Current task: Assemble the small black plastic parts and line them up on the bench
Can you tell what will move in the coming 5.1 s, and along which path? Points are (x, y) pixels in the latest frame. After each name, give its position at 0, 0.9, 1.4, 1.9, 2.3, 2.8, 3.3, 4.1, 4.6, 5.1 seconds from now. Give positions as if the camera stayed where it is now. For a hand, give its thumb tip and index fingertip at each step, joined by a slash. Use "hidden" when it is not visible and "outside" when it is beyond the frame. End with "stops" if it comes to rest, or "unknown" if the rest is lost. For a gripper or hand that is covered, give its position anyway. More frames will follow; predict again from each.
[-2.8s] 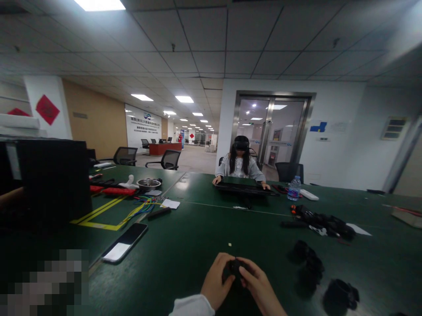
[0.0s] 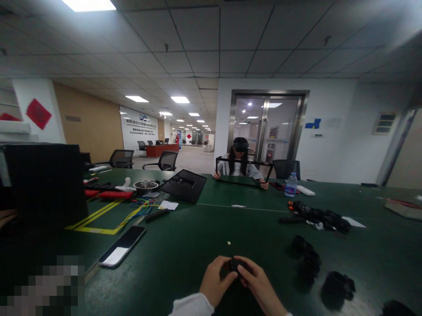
left hand: (234, 272)/(234, 265) (233, 266)/(230, 274) (226, 257)/(227, 276) (223, 257)/(228, 269) (232, 274)/(232, 258) (227, 259)/(229, 276) (234, 272)/(233, 266) (232, 271)/(232, 265) (234, 271)/(233, 259) (228, 261)/(231, 281)

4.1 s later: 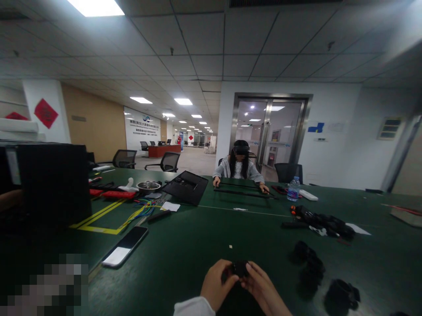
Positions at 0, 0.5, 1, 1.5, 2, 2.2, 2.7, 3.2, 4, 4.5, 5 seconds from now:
left hand: (234, 275)/(234, 269) (236, 275)/(235, 263) (230, 265)/(232, 285) (232, 278)/(235, 261) (232, 270)/(233, 278) (235, 283)/(236, 262) (234, 271)/(234, 275) (235, 271)/(234, 282) (235, 271)/(233, 285) (235, 282)/(237, 265) (231, 267)/(234, 264)
right hand: (248, 266)/(244, 264) (247, 268)/(244, 267) (245, 270)/(242, 269) (247, 267)/(246, 266) (246, 269)/(244, 270) (247, 267)/(246, 270) (246, 270)/(244, 272) (246, 270)/(244, 271) (246, 272)/(243, 272) (247, 269)/(244, 271) (243, 275)/(241, 272)

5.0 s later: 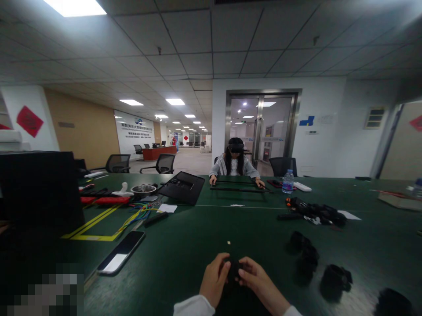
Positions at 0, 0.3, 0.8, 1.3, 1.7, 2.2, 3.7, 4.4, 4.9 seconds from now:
left hand: (229, 262)/(231, 259) (233, 275)/(232, 258) (228, 260)/(228, 279) (231, 270)/(230, 252) (231, 269)/(232, 254) (230, 270)/(231, 253) (231, 277)/(233, 256) (230, 263)/(231, 268) (232, 265)/(234, 265)
right hand: (241, 269)/(239, 266) (243, 263)/(240, 265) (238, 276)/(235, 271) (242, 265)/(238, 260) (241, 268)/(237, 262) (242, 268)/(238, 261) (242, 267)/(237, 262) (239, 279)/(234, 267) (240, 272)/(236, 263)

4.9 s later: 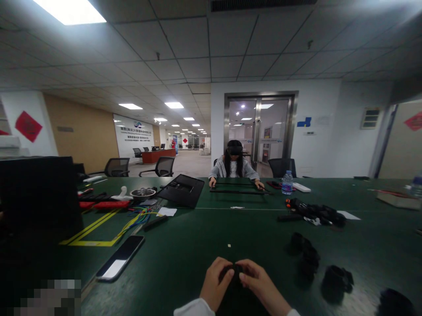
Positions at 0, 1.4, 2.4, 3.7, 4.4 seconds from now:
small black plastic part: (235, 271) (235, 271) (278, 267) (280, 257) (294, 249)
left hand: (232, 269)/(235, 268) (231, 268)/(229, 271) (216, 254)/(219, 253) (222, 258)/(224, 256) (221, 258)/(222, 254)
right hand: (241, 275)/(237, 266) (241, 275)/(237, 264) (279, 254)/(274, 253) (275, 257)/(276, 253) (301, 249)/(295, 243)

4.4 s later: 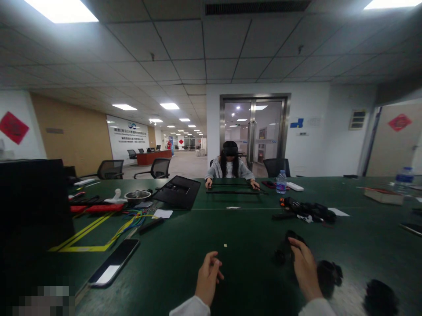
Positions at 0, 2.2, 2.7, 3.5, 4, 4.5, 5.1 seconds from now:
small black plastic part: (300, 263) (300, 263) (298, 261) (235, 275) (231, 268) stops
left hand: (217, 258)/(218, 254) (218, 258)/(220, 256) (218, 259)/(220, 256) (234, 291)/(234, 269) (228, 278)/(229, 262) (230, 276)/(229, 262) (231, 275)/(229, 262)
right hand: (294, 246)/(289, 240) (304, 254)/(301, 248) (299, 264)/(294, 252) (238, 272)/(236, 263) (240, 271)/(236, 260) (239, 269)/(236, 265) (240, 269)/(237, 265)

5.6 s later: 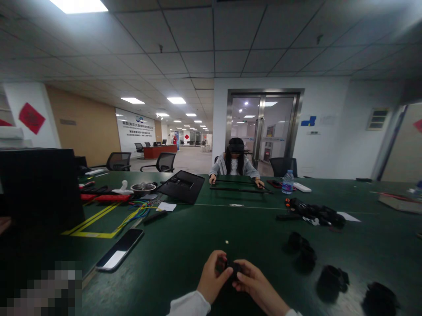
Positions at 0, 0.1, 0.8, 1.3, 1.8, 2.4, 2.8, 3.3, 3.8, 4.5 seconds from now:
left hand: (231, 268)/(228, 258) (230, 268)/(229, 258) (229, 269)/(230, 260) (229, 268)/(228, 257) (228, 264)/(228, 262) (231, 271)/(231, 260) (229, 265)/(226, 272) (232, 270)/(229, 264) (231, 270)/(230, 259) (233, 272)/(226, 279)

